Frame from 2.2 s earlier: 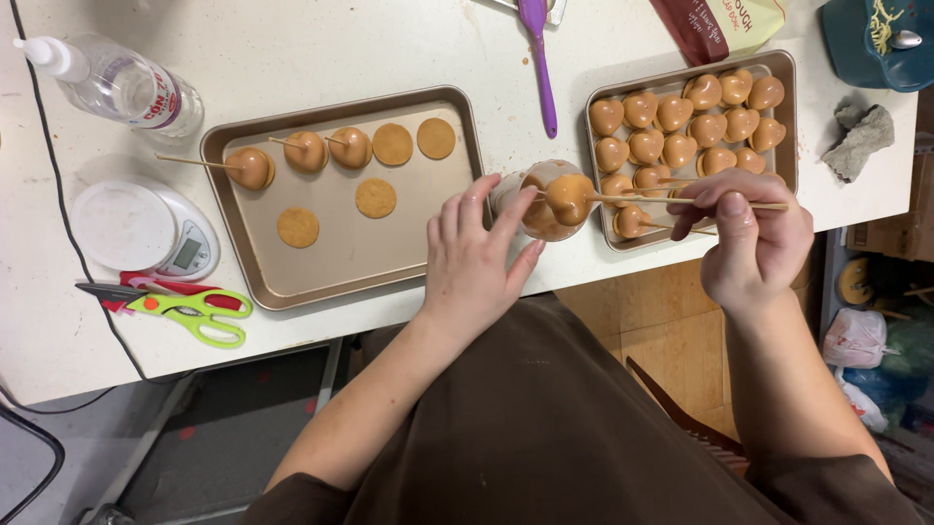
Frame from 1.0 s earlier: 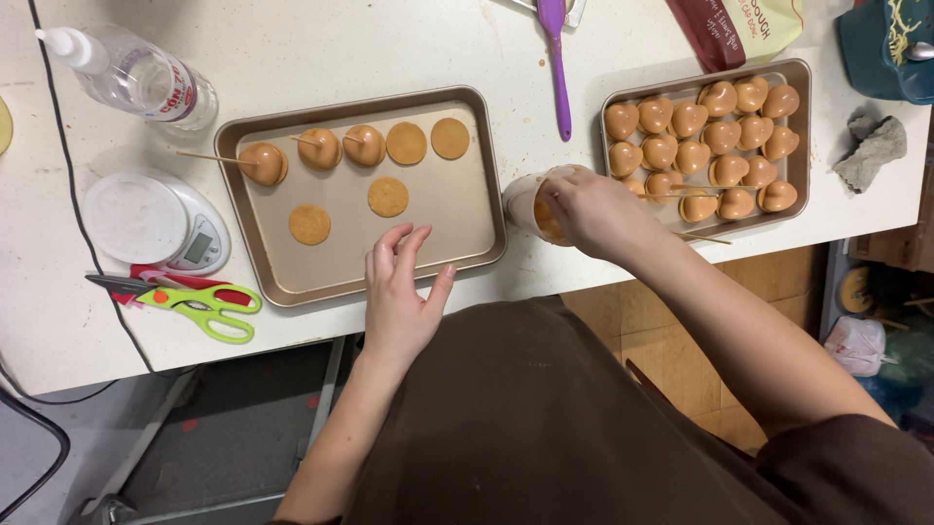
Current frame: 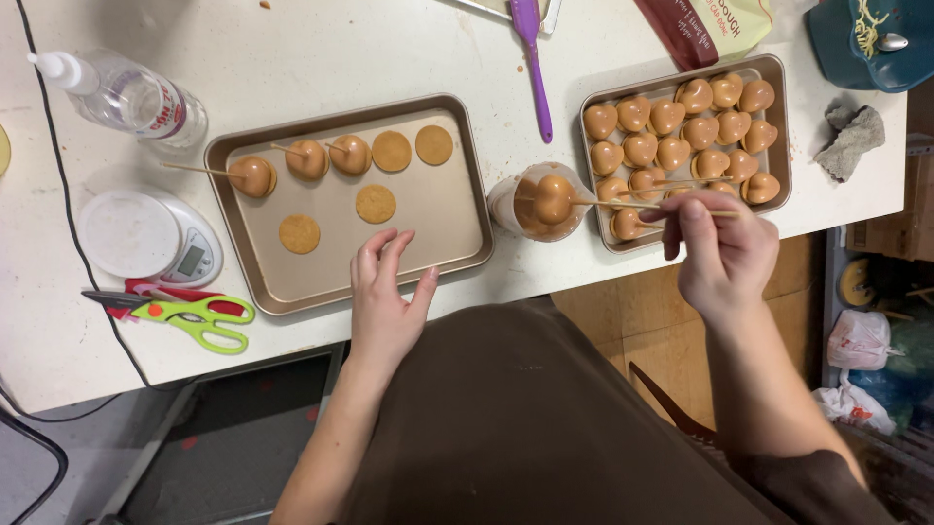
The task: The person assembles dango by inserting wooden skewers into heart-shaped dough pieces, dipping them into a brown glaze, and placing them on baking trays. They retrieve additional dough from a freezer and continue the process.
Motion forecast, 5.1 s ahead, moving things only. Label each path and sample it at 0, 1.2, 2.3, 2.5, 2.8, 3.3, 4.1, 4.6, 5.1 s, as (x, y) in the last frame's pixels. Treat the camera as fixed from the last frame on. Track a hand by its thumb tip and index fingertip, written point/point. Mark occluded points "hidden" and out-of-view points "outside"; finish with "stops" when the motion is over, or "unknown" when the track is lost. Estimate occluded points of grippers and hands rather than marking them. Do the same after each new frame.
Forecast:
glazed heart on a wooden skewer: (553, 200) (555, 220) (578, 213) (565, 212) (553, 215) (573, 235) (566, 221) (556, 217) (561, 239)
right hand: (691, 197)/(667, 203) (595, 128)/(603, 158) (692, 190)/(676, 202) (645, 193)/(641, 202) (602, 185)/(609, 192) (617, 201)/(629, 216) (653, 199)/(648, 215) (613, 191)/(619, 199) (612, 219)/(617, 224)

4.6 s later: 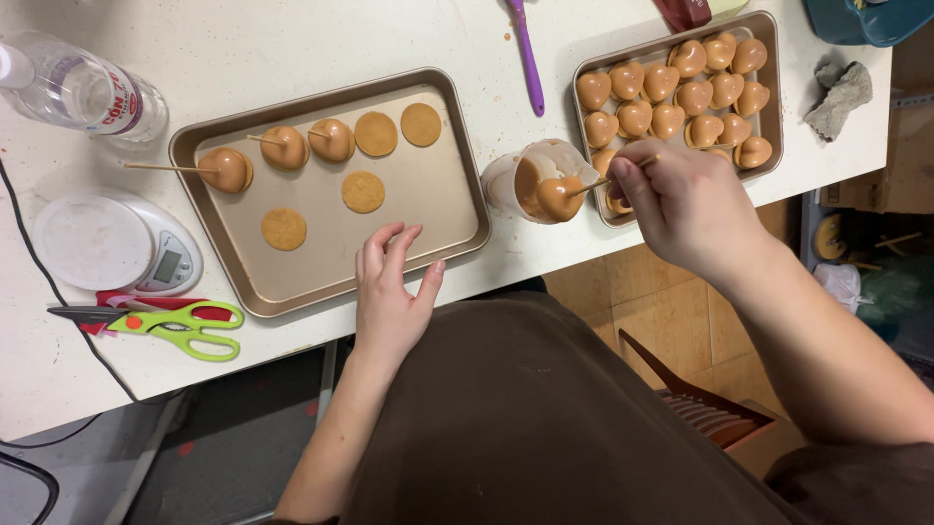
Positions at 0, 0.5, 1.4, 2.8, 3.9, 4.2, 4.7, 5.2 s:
glazed heart on a wooden skewer: (560, 197) (568, 219) (576, 197) (574, 223) (608, 203) (615, 198) (566, 200) (575, 223)
right hand: (618, 165)/(625, 173) (620, 193)/(625, 198) (615, 137)/(626, 151) (630, 162)/(635, 182) (805, 110)/(767, 151) (776, 116)/(743, 142) (629, 121)/(627, 149) (650, 149)/(644, 176)

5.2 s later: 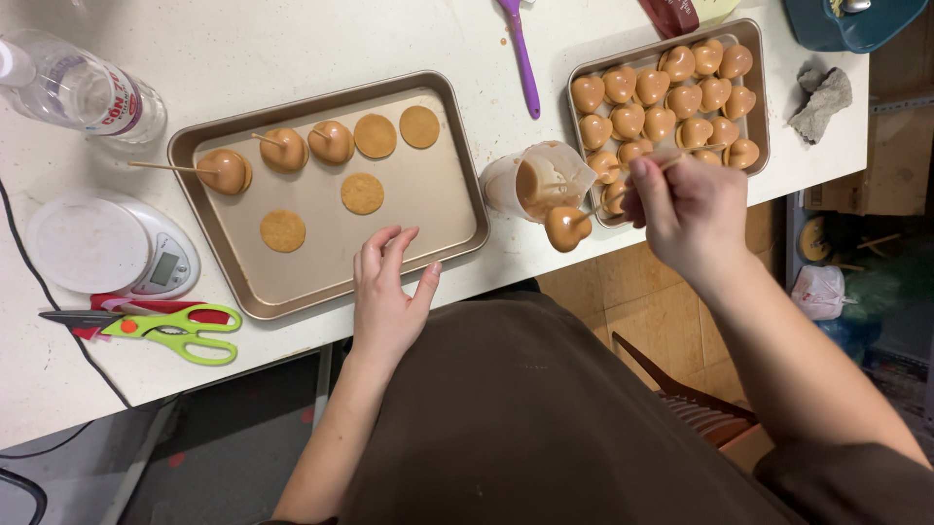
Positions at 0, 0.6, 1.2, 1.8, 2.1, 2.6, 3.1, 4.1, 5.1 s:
glazed heart on a wooden skewer: (568, 227) (555, 224) (206, 275) (203, 259) (206, 256) (205, 257) (205, 257) hidden hidden
left hand: (438, 267)/(415, 230) (378, 293)/(346, 262) (271, 378)/(228, 366) (259, 381)/(215, 369) unknown
right hand: (640, 157)/(634, 182) (720, 185)/(697, 208) (232, 258)/(234, 250) (217, 248)/(226, 236) (216, 245)/(226, 233) (223, 249)/(188, 218) (436, 380)/(371, 340) (493, 444)/(477, 431) (385, 406)/(390, 383)

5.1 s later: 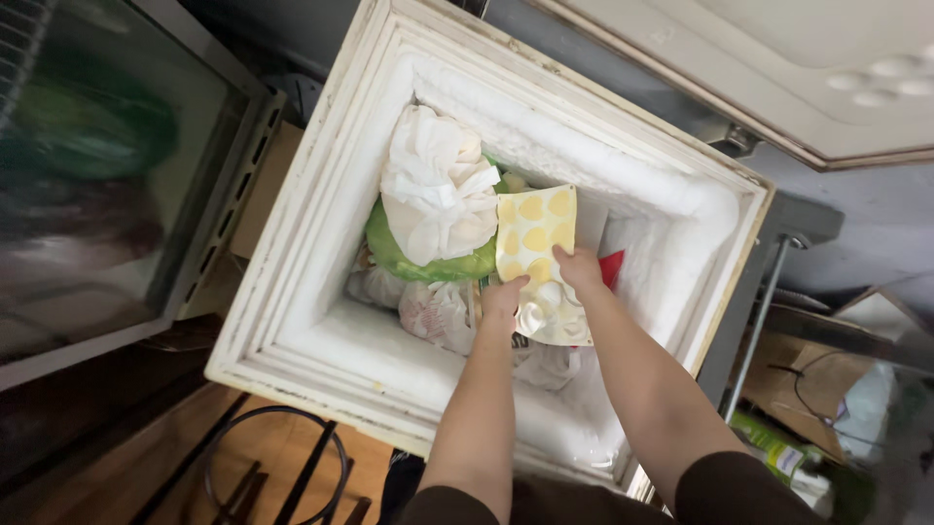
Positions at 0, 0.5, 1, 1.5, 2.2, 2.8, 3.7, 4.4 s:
white silicone heart mold: (540, 260) (548, 292) (477, 284) (526, 273) (497, 290) (455, 309) (463, 319) (446, 329)
pale yellow heart-shaped dough piece: hidden hidden hidden hidden hidden hidden (503, 363) (545, 387)
left hand: (537, 270)/(525, 277) (522, 284)/(545, 289) (528, 339)/(515, 336) (473, 297)/(487, 308) (546, 343)/(524, 314) (488, 343)/(482, 324) (472, 318)/(486, 327) (421, 341)/(417, 340)
right hand: (553, 247)/(560, 255) (575, 270)/(559, 265) (526, 231)/(521, 237) (561, 262)/(551, 258) (555, 251)/(539, 262) (500, 228)/(494, 244) (507, 374)/(517, 354) (560, 383)/(545, 364)

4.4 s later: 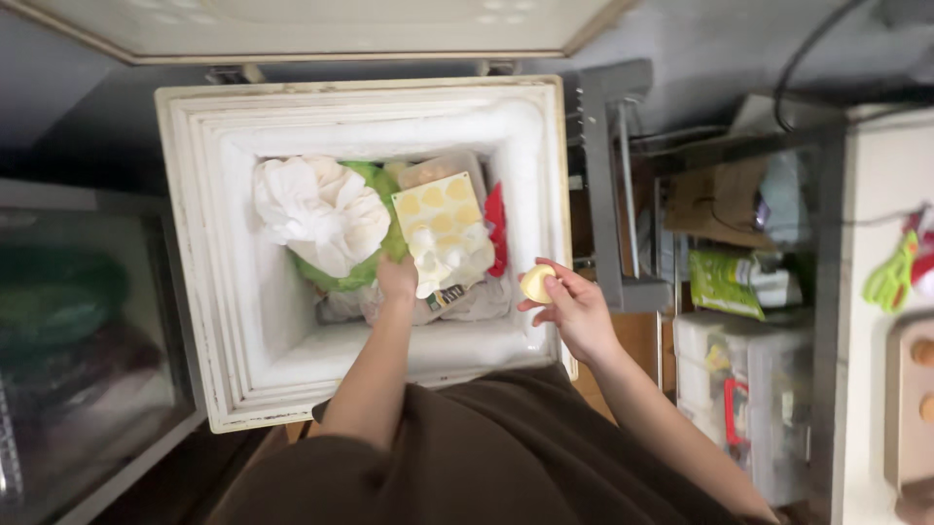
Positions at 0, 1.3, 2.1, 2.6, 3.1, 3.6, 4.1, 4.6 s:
white chest freezer lid: (336, 26) (336, 26) hidden hidden (346, 111) (247, 175) (356, 147) hidden
white silicone heart mold: (444, 233) (556, 318) (556, 318) (556, 318) (556, 318) (556, 318) hidden hidden
pale yellow heart-shaped dough piece: (537, 283) (767, 270) outside outside outside stops
left hand: (418, 245)/(415, 246) (713, 264)/(713, 229) outside outside (483, 226)/(467, 203) (360, 454)/(339, 438) (432, 302)/(420, 281) (531, 180)/(515, 148)
right hand: (547, 276)/(535, 259) (795, 336)/(781, 328) outside outside outside (872, 401)/(834, 402) (868, 233)/(829, 236) outside

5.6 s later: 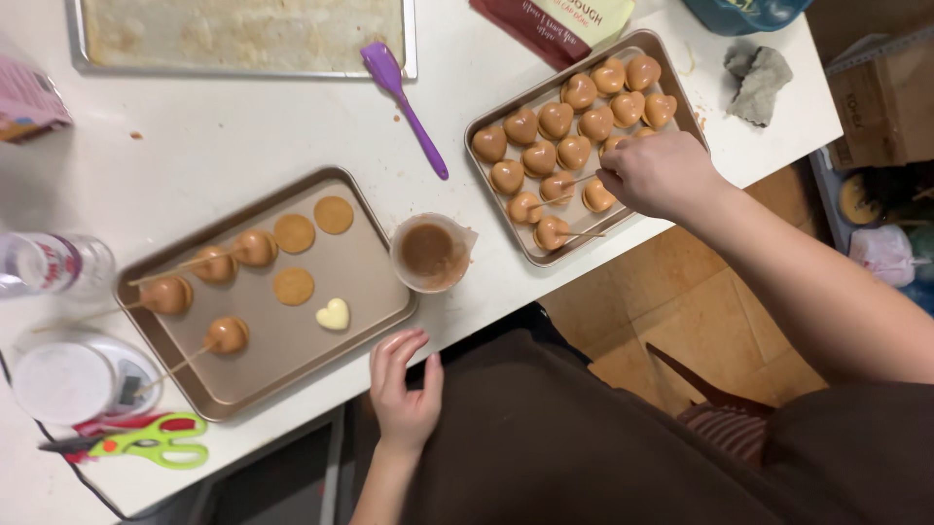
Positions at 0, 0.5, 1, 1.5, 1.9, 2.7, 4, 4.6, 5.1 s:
wooden skewer: (587, 178) (595, 148) (599, 148) (610, 137) (611, 137) (545, 222) (584, 244) (577, 241) (410, 377)
left hand: (432, 353)/(424, 337) (504, 294)/(499, 278) (514, 294)/(510, 280) (507, 298)/(501, 285) (508, 301)/(504, 288) (571, 232)/(583, 211) (428, 287)/(422, 282) (410, 307)/(417, 278) (414, 387)/(427, 364)
right hand: (603, 174)/(625, 177) (614, 148)/(638, 144) (625, 142)/(659, 146) (634, 132)/(666, 136) (639, 125)/(674, 131) (653, 231)/(647, 269) (672, 237)/(672, 265) (667, 235)/(662, 250) (475, 367)/(468, 355)

